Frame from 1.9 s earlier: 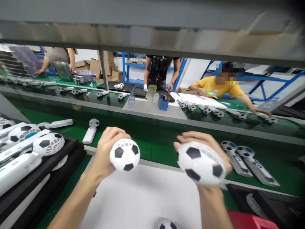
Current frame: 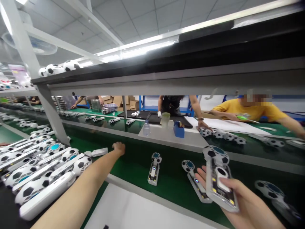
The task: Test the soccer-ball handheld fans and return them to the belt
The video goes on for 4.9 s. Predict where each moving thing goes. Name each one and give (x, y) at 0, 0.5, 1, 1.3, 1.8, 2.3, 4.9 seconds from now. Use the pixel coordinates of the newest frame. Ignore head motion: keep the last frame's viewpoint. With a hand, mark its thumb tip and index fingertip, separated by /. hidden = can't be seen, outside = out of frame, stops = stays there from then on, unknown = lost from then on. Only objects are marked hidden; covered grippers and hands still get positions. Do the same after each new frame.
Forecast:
soccer-ball handheld fan: (220, 177) (252, 185) (264, 192) (249, 189) (186, 167) (173, 172) (185, 179)
soccer-ball handheld fan: (97, 153) (118, 155) (136, 158) (166, 169) (146, 163) (137, 160) hidden
left hand: (131, 148)/(128, 145) (132, 145)/(130, 142) (139, 152)/(137, 153) (147, 163)/(154, 162) (155, 182)/(146, 158) (152, 183)/(152, 164) unknown
right hand: (216, 175)/(208, 168) (247, 186)/(229, 171) (246, 190)/(226, 168) (247, 190)/(222, 167) (183, 185)/(194, 160) (173, 189)/(173, 163) (176, 174)/(182, 173)

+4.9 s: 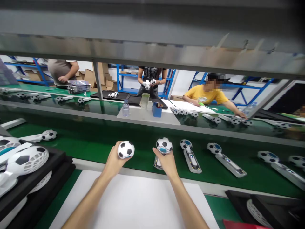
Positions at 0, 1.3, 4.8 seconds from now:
soccer-ball handheld fan: (40, 137) outside outside
right hand: (155, 148)/(159, 146) outside unknown

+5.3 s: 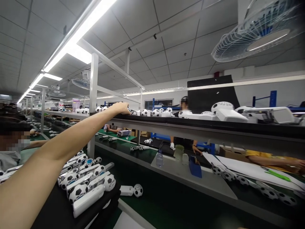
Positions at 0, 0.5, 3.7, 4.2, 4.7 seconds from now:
soccer-ball handheld fan: (131, 190) (131, 190) outside outside outside
left hand: (131, 113)/(128, 108) (132, 134)/(133, 129) unknown

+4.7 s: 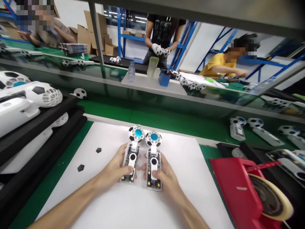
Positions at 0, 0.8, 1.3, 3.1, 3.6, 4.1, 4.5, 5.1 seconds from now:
soccer-ball handheld fan: (153, 161) (155, 161) (155, 157) (207, 100) (198, 110) (192, 117) (179, 112) (176, 95)
soccer-ball handheld fan: (132, 155) (133, 157) (133, 153) hidden hidden (139, 102) (148, 100) (159, 84)
right hand: (151, 171)/(150, 153) (155, 170)/(151, 152) (154, 173)/(153, 149) (181, 104)/(198, 98) unknown

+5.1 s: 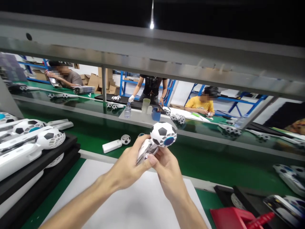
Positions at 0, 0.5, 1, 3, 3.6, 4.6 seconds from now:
soccer-ball handheld fan: (156, 141) (157, 142) (168, 151) (210, 155) stops
soccer-ball handheld fan: (117, 144) (117, 144) (127, 142) (224, 162) (249, 160) (167, 144)
left hand: (157, 157)/(153, 138) (147, 148)/(149, 138) (126, 147)/(123, 146) unknown
right hand: (149, 153)/(148, 140) (149, 151)/(151, 142) (168, 153)/(168, 152) (192, 154)/(182, 141) (208, 153)/(190, 136) (165, 160)/(167, 132)

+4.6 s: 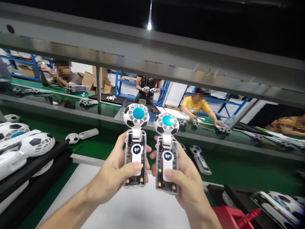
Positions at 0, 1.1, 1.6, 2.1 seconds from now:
soccer-ball handheld fan: (167, 153) (168, 153) (192, 161) (219, 171)
soccer-ball handheld fan: (136, 146) (132, 151) (104, 142) (72, 140)
left hand: (145, 163)/(138, 137) (135, 144)/(136, 147) (118, 136)/(113, 135) (117, 139)/(111, 139)
right hand: (162, 166)/(163, 135) (169, 147)/(159, 146) unknown

